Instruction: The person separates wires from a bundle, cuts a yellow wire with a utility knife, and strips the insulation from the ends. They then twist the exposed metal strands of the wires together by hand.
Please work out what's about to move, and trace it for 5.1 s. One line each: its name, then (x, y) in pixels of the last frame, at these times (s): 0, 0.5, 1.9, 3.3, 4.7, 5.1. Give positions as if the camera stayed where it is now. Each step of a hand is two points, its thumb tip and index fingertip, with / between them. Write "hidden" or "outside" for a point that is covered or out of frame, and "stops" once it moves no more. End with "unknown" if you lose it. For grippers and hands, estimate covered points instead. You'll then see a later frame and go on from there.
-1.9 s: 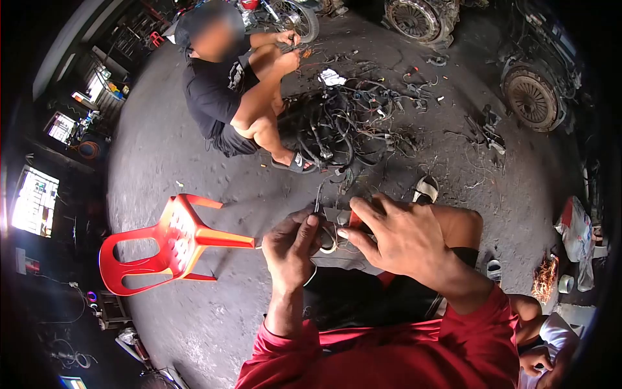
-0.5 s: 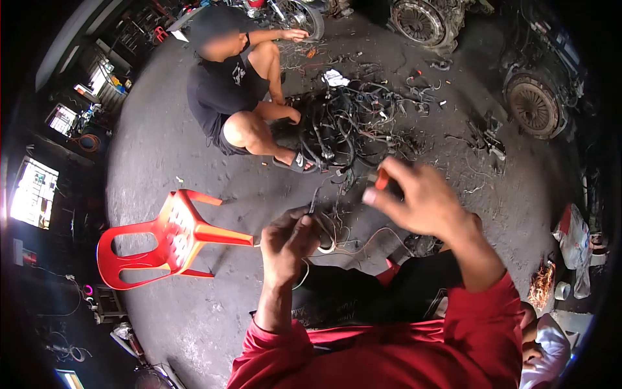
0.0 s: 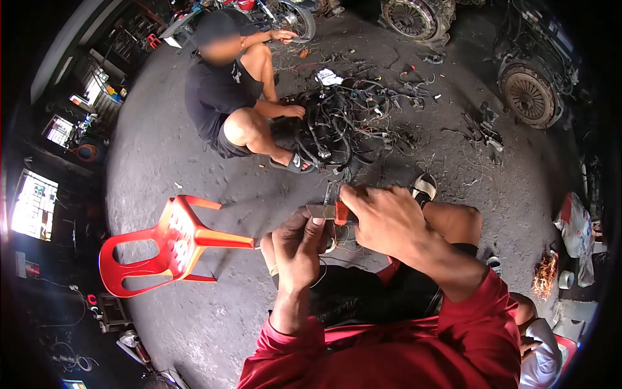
orange and black utility knife: (341, 212) (348, 207) (368, 196) (485, 167) (151, 195) (125, 264)
yellow wire: (328, 243) (330, 240) (280, 270) (290, 255) (237, 349) (224, 338)
pale green wire: (320, 274) (324, 274) hidden (387, 199) (255, 174) (224, 225)
left hand: (318, 216)/(330, 221) (315, 209)/(329, 214) (337, 217)/(339, 215) (161, 227)/(167, 224) (195, 349)/(191, 340) (219, 361)/(215, 356)
right hand: (359, 215)/(350, 195) (363, 204)/(354, 188) (344, 207)/(343, 203) (492, 141)/(491, 146) (141, 205)/(147, 195) (123, 269)/(125, 263)

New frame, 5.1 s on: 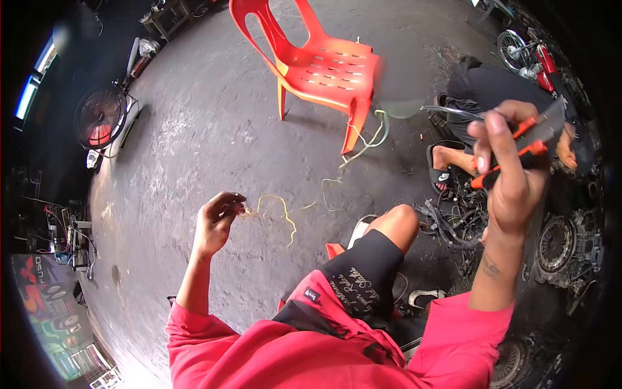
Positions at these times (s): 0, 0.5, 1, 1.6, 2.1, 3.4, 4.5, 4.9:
orange and black utility knife: (520, 149) (377, 207) (486, 284) (501, 322) (494, 300) (479, 305) (463, 336) (461, 347)
yellow wire: (279, 204) (317, 229) (446, 281) (484, 319) (468, 307) (458, 297) (459, 321) (466, 318)
pale green wire: (379, 128) (365, 167) stops
left hand: (237, 209)/(241, 200) (301, 208)/(307, 201) (466, 263)/(465, 253) (491, 308)/(488, 310) (487, 291)/(483, 297) (471, 274)/(471, 274) (465, 332)/(463, 320) (465, 274)/(455, 288)
right hand: (493, 117)/(495, 118) (353, 220)/(357, 205) (473, 276)/(470, 275) (499, 311)/(499, 311) (491, 290)/(491, 287) (472, 297)/(471, 297) (454, 339)/(455, 340) (478, 349)/(472, 347)

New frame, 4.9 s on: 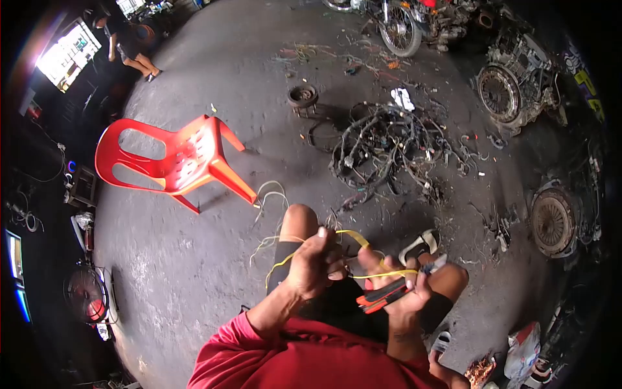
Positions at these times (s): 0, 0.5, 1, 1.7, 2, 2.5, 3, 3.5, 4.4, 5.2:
orange and black utility knife: (392, 291) (481, 289) (461, 277) (428, 258) (434, 271) (455, 274) (424, 256) (419, 259) (379, 240) (406, 180)
yellow wire: (362, 263) (391, 273) (425, 279) (393, 222) (408, 243) (437, 251) (394, 241) (374, 253) hidden (374, 254)
left hand: (317, 227)/(322, 245) (198, 223)/(197, 228) (201, 237)/(200, 235) (285, 233)/(285, 223) (387, 254)/(393, 221) (391, 232)/(398, 228) (383, 244)/(382, 251) (354, 246)/(358, 242) (359, 255)/(366, 257) (359, 253)/(357, 261)
right hand: (423, 277)/(410, 281) (489, 265)/(487, 277) (437, 252)/(439, 257) (427, 240)/(429, 240) (447, 261)/(442, 261) (477, 265)/(474, 243) (408, 250)/(409, 247) (413, 249)/(413, 246) (367, 246)/(377, 230) (403, 194)/(399, 189)

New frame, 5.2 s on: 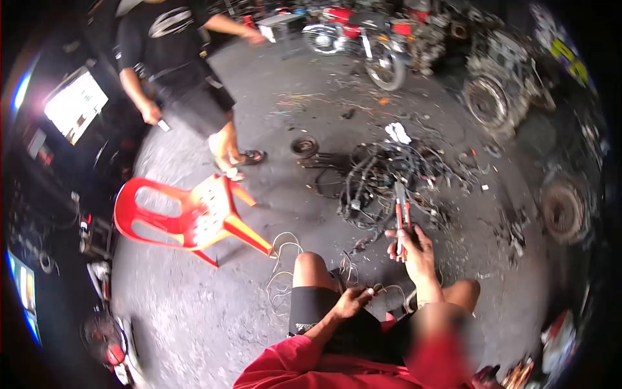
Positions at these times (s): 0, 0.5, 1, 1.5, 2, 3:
orange and black utility knife: (403, 219) (386, 252) (393, 283) (376, 272) (366, 270) (358, 272)
yellow wire: (387, 289) (391, 292) (396, 296) (400, 299) (391, 292) (381, 289)
dark smartphone: (475, 384) (475, 384) (475, 384) outside outside (451, 383)
left hand: (372, 290)/(372, 298) (368, 292)/(365, 299) (392, 283)/(392, 286) (378, 266)/(374, 269) (369, 265)/(369, 264) (359, 265)/(359, 273)
right hand: (402, 232)/(399, 228) (385, 260)/(383, 246) (410, 319)/(432, 305) outside outside (459, 380)/outside

